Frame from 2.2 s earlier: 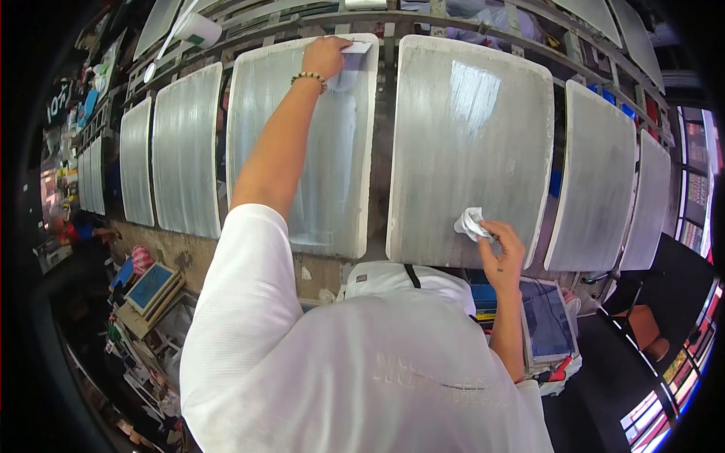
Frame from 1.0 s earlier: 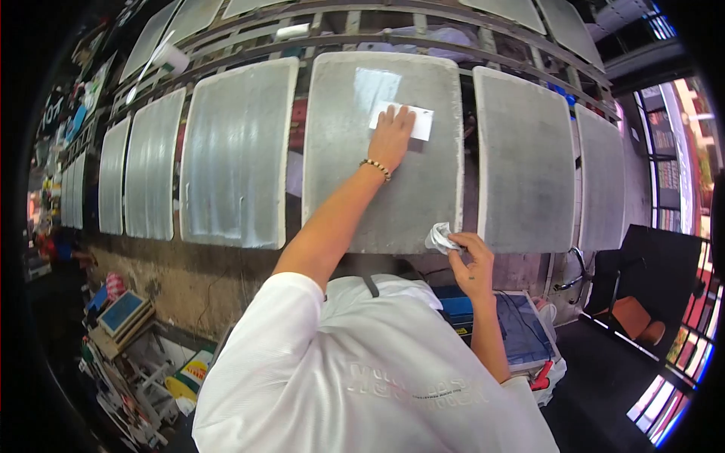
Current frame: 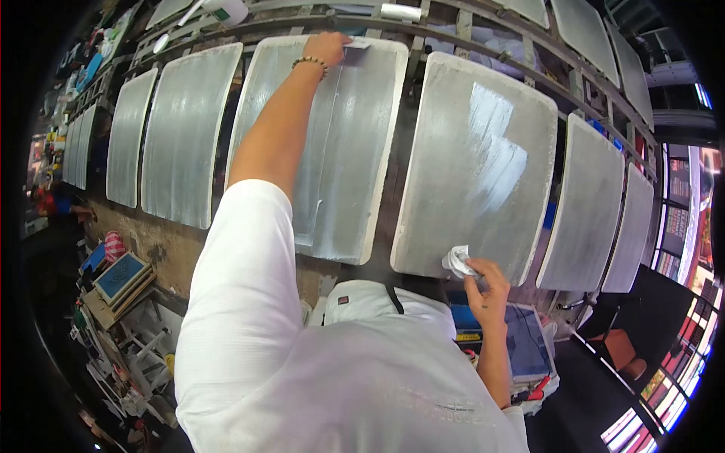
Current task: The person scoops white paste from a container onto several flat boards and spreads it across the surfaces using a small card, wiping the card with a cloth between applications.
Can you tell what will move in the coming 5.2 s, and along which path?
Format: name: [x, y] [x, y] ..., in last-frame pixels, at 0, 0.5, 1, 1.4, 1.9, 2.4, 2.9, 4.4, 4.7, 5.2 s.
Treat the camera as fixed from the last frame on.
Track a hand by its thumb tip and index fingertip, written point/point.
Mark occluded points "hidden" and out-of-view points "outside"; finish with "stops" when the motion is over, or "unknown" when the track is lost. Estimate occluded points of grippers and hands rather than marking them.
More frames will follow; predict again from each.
white rectangular scraper card: [351, 45] [310, 269] [337, 286] [359, 104] [353, 170] [300, 204] [305, 54] [248, 215] [256, 256] [255, 216]
crumpled white cloth: [458, 262] [430, 227] [450, 257] [458, 270] [449, 261] [433, 256] [407, 243] [369, 214] [387, 230] [405, 228]
left hand: [337, 45]/[349, 38] [303, 284]/[312, 262] [333, 295]/[343, 275] [341, 107]/[357, 93] [340, 178]/[355, 161] [280, 214]/[295, 193] [286, 55]/[299, 48] [238, 226]/[248, 206] [247, 269]/[256, 249] [243, 230]/[254, 207]
right hand: [469, 275]/[469, 261] [448, 236]/[442, 222] [467, 264]/[461, 253] [473, 279]/[468, 268] [464, 270]/[460, 258] [450, 266]/[443, 255] [421, 259]/[418, 244] [385, 221]/[378, 207] [405, 235]/[396, 222] [422, 233]/[415, 220]

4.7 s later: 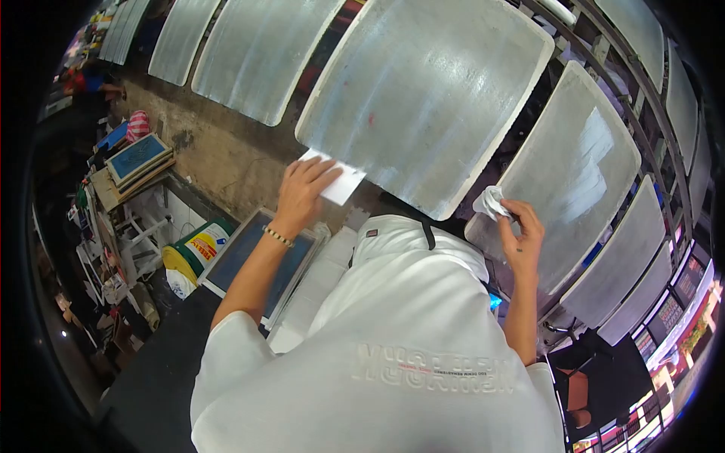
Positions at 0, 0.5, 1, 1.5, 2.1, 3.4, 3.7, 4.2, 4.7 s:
white rectangular scraper card: [333, 176] [354, 132] outside [338, 175] [559, 192] [380, 184] [348, 151] [326, 147] [371, 167]
crumpled white cloth: [491, 203] [507, 209] [512, 225] [499, 189] [573, 274] [513, 238] [509, 224] stops
left hand: [317, 187]/[338, 167] [333, 142]/[358, 122] outside [325, 185]/[342, 170] [549, 199]/[571, 192] [366, 196]/[389, 177] [330, 160]/[350, 141] [308, 159]/[328, 138] [361, 177]/[381, 159]
right hand: [504, 215]/[504, 200] [519, 220]/[520, 206] [522, 239]/[526, 227] [514, 203]/[514, 188] [576, 286]/[583, 278] [525, 251]/[526, 238] [523, 237]/[523, 224] stops

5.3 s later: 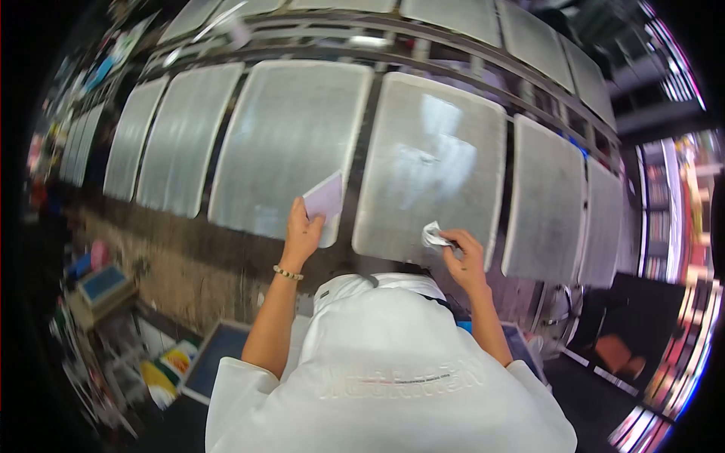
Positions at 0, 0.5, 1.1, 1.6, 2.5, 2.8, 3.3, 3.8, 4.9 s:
white rectangular scraper card: [324, 198] [431, 226] [408, 232] stops
crumpled white cloth: [434, 236] [499, 277] [461, 239] [393, 207] [360, 226] [382, 249] [452, 185] hidden [573, 254]
white plastic paste tub: [234, 31] [234, 31] [234, 31] [234, 31] [234, 35] [236, 25] [360, 49] [541, 233] [559, 261]
long flat white spatula: [220, 20] [220, 20] [220, 20] [220, 20] [220, 20] [225, 12] [359, 20] [555, 228] [604, 257]
left hand: [317, 212]/[317, 196] [431, 233]/[428, 222] [381, 245]/[371, 232] [263, 143]/[260, 134] [242, 36]/[220, 39] [245, 26]/[226, 25] [361, 66]/[348, 33] [541, 261]/[527, 221] [550, 247]/[552, 238]
right hand: [448, 245]/[443, 232] [504, 285]/[507, 272] [473, 243]/[471, 231] [408, 205]/[409, 196] [370, 232]/[386, 225] [391, 262]/[402, 263] [448, 195]/[458, 187] [509, 250]/[540, 232] [539, 275]/[571, 258]

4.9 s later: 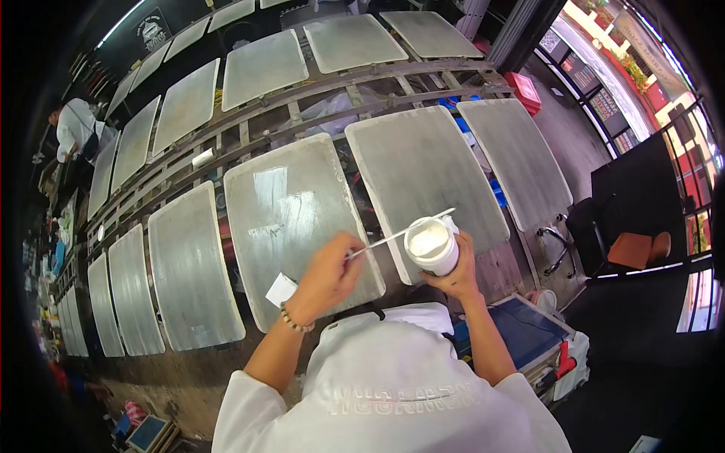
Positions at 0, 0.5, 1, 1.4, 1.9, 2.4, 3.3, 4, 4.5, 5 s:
crumpled white cloth: [451, 225] [480, 170] [483, 151] [467, 142] [452, 129] [501, 152] [497, 141] [538, 134] [543, 127] [565, 144]
white plastic paste tub: [432, 246] [474, 194] [485, 177] [466, 164] [443, 144] [491, 163] [492, 160] [541, 150] [541, 135] [562, 148]
long flat white spatula: [399, 234] [498, 172] [497, 161] [453, 161] [387, 148] [441, 131] [507, 130] [543, 148] [511, 128] [538, 116]
left hand: [364, 254]/[359, 245] [451, 194]/[453, 192] [467, 180]/[463, 180] [424, 185]/[425, 189] [373, 173]/[374, 175] [438, 155]/[431, 149] [474, 150]/[471, 151] [518, 156]/[519, 165] [487, 141]/[488, 146] [527, 134]/[522, 128]
right hand: [424, 272]/[449, 232] [479, 212]/[487, 174] [493, 188]/[490, 155] [477, 181]/[472, 146] [450, 167]/[454, 133] [486, 189]/[501, 155] [495, 178]/[502, 145] [544, 164]/[544, 138] [541, 152]/[546, 129] [556, 164]/[566, 147]

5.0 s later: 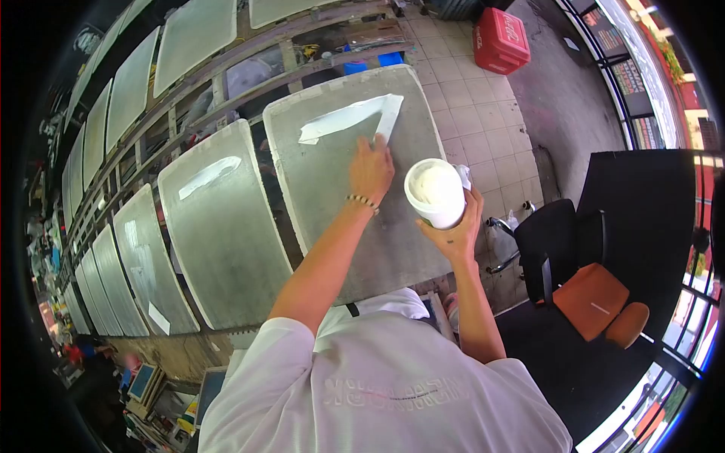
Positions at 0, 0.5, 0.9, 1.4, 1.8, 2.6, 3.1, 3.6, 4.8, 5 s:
crumpled white cloth: [463, 177] [471, 179] [467, 183] [460, 182] [426, 163] [317, 75] hidden hidden [311, 38] [310, 68]
white plastic paste tub: [436, 193] [443, 197] [441, 201] [436, 201] [404, 187] [298, 101] [280, 69] [282, 67] [280, 46] [280, 46]
long flat white spatula: [386, 122] [355, 136] [338, 170] [331, 172] [321, 180] [242, 126] [223, 99] [264, 50] [268, 24] [266, 26]
left hand: [384, 145]/[377, 133] [335, 157]/[336, 154] [313, 178]/[314, 187] [318, 203]/[321, 188] [305, 227]/[300, 202] [247, 176]/[227, 172] [221, 134]/[208, 129] [260, 77]/[243, 72] [270, 44]/[248, 37] [265, 47]/[245, 38]
right hand: [421, 218]/[461, 184] [427, 221]/[470, 187] [425, 227]/[466, 193] [420, 224]/[460, 189] [395, 212]/[428, 172] [299, 135]/[317, 79] [274, 102]/[293, 59] [278, 99]/[299, 57] [291, 73]/[316, 34] [299, 104]/[320, 68]

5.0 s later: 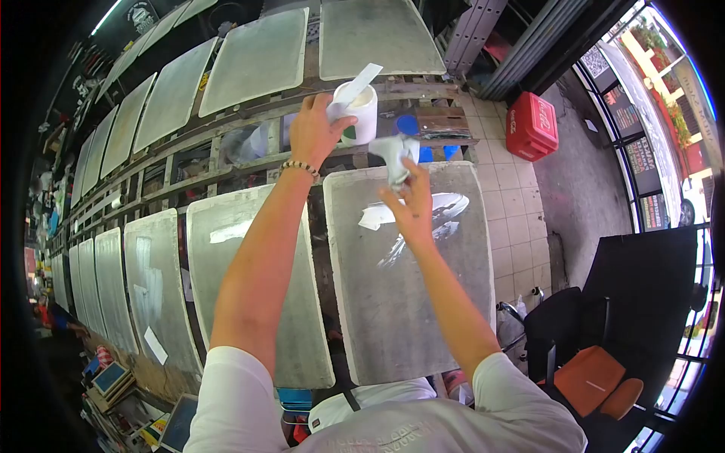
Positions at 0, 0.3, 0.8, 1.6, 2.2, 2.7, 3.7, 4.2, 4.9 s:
white rectangular scraper card: [155, 345] [155, 345] [155, 345] [146, 349] [144, 354] [149, 359] [143, 331] [124, 355] [134, 330]
crumpled white cloth: [395, 155] [350, 292] [302, 351] [192, 353] [127, 347] [138, 338] [147, 333] [149, 374] [184, 332]
left hand: [351, 115]/[330, 96] [317, 240]/[312, 235] [180, 363]/[178, 361] [143, 353]/[144, 346] [139, 362]/[138, 348] [137, 361]/[137, 347] [131, 342]/[127, 323] [112, 358]/[113, 346] [121, 329]/[125, 321]
right hand: [378, 191]/[404, 157] [363, 311]/[363, 289] [313, 358]/[308, 347] [194, 356]/[195, 339] [122, 344]/[127, 340] [136, 337]/[142, 336] [143, 326]/[142, 322] [146, 369]/[145, 373] [182, 332]/[181, 323]

